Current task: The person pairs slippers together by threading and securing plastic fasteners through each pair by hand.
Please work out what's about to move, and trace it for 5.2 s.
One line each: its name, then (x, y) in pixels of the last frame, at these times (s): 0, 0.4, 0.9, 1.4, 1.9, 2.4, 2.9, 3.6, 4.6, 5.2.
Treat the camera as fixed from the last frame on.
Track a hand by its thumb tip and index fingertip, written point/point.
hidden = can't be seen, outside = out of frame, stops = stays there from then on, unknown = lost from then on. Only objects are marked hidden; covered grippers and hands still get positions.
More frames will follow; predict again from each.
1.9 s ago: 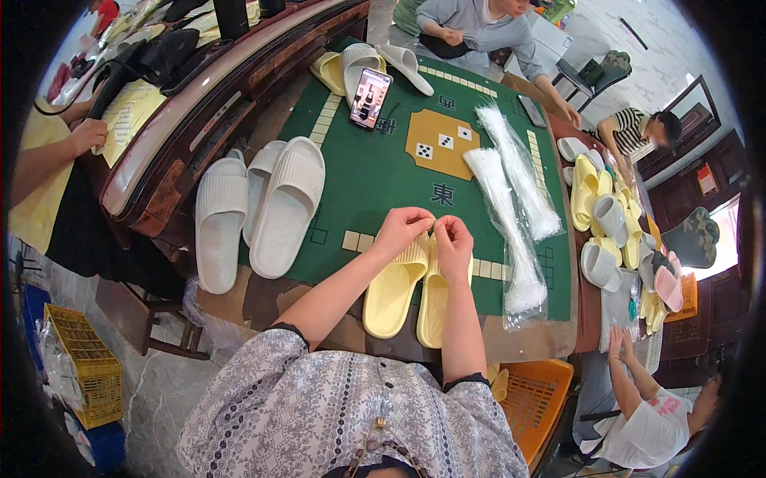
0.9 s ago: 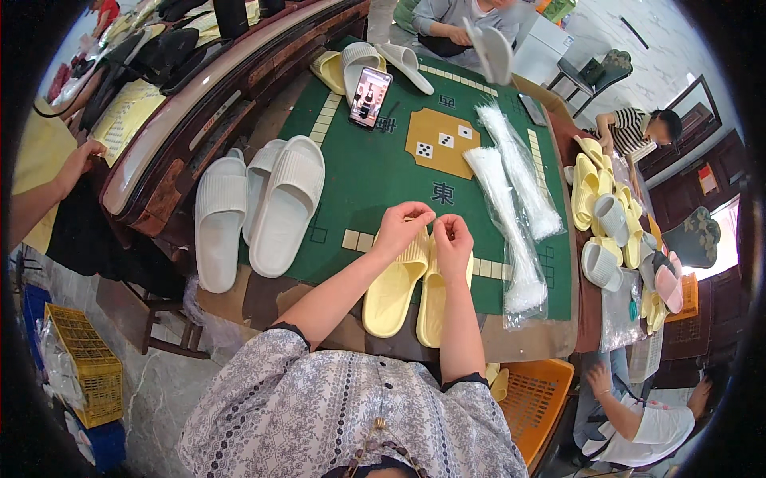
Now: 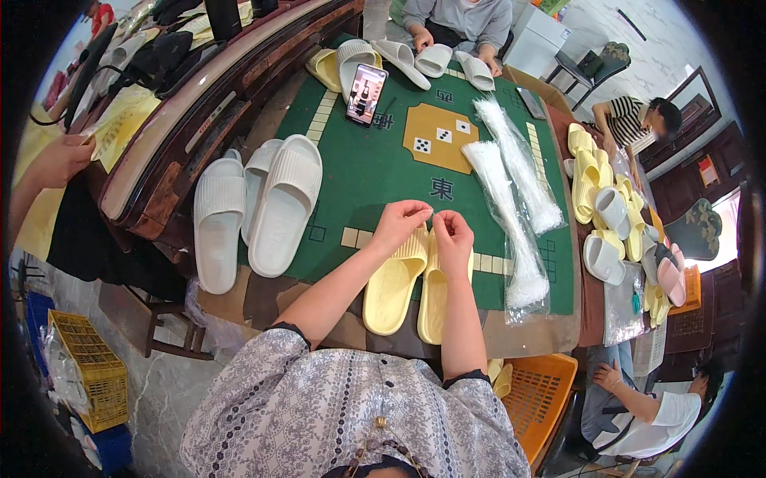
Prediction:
pair of yellow slippers: (409, 277) (409, 277) (409, 277) (409, 277) (409, 277) (409, 277) (409, 277) (409, 277) (417, 273) (339, 226)
thin plastic fastener: (433, 214) (434, 216) (435, 212) (434, 213) (431, 212) (430, 210) (433, 214) (430, 210) (449, 207) (339, 154)
left hand: (429, 212)/(431, 211) (430, 214)/(432, 215) (430, 212)/(433, 211) (428, 212)/(430, 212) (425, 211)/(427, 211) (421, 204)/(423, 205) (426, 209)/(428, 209) (421, 203)/(422, 205) (438, 294)/(430, 246) (332, 232)/(337, 203)
right hand: (437, 217)/(437, 218) (436, 218)/(436, 220) (438, 217)/(438, 215) (436, 217)/(436, 216) (439, 217)/(438, 218) (439, 217)/(439, 217) (438, 217)/(438, 218) (439, 217)/(439, 218) (468, 209)/(465, 211) (464, 215)/(463, 212)

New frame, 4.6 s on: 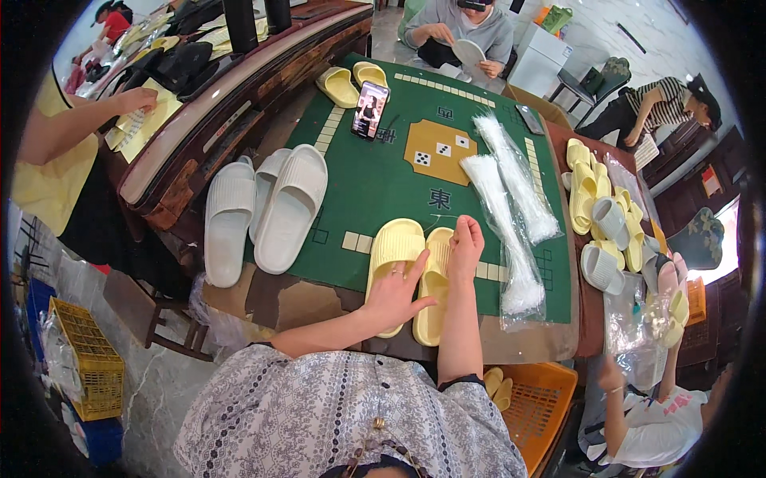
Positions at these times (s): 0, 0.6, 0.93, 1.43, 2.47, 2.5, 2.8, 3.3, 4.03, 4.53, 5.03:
pair of yellow slippers: (413, 277) (340, 227) (264, 208) (273, 208) (270, 208) (273, 205) (275, 210) (275, 207) (277, 220) stops
thin plastic fastener: (445, 216) (342, 162) (280, 134) hidden hidden hidden hidden hidden hidden hidden hidden
left hand: (433, 298)/(425, 251) (332, 232)/(338, 205) (264, 206)/(259, 175) (273, 219)/(259, 185) (276, 217)/(265, 185) (277, 215)/(266, 183) (278, 223)/(266, 190) (277, 223)/(265, 190) (296, 244)/(272, 194) (341, 265)/(337, 228) (393, 275)/(395, 269)
right hand: (463, 218)/(460, 220) (460, 225)/(459, 222) (422, 202)/(431, 196) (378, 114)/(398, 82) (393, 162)/(407, 148) (394, 161)/(409, 147) (381, 117)/(398, 89) (386, 101)/(393, 87) (498, 309)/(501, 305) (499, 393)/(496, 398) (459, 382)/(456, 384)

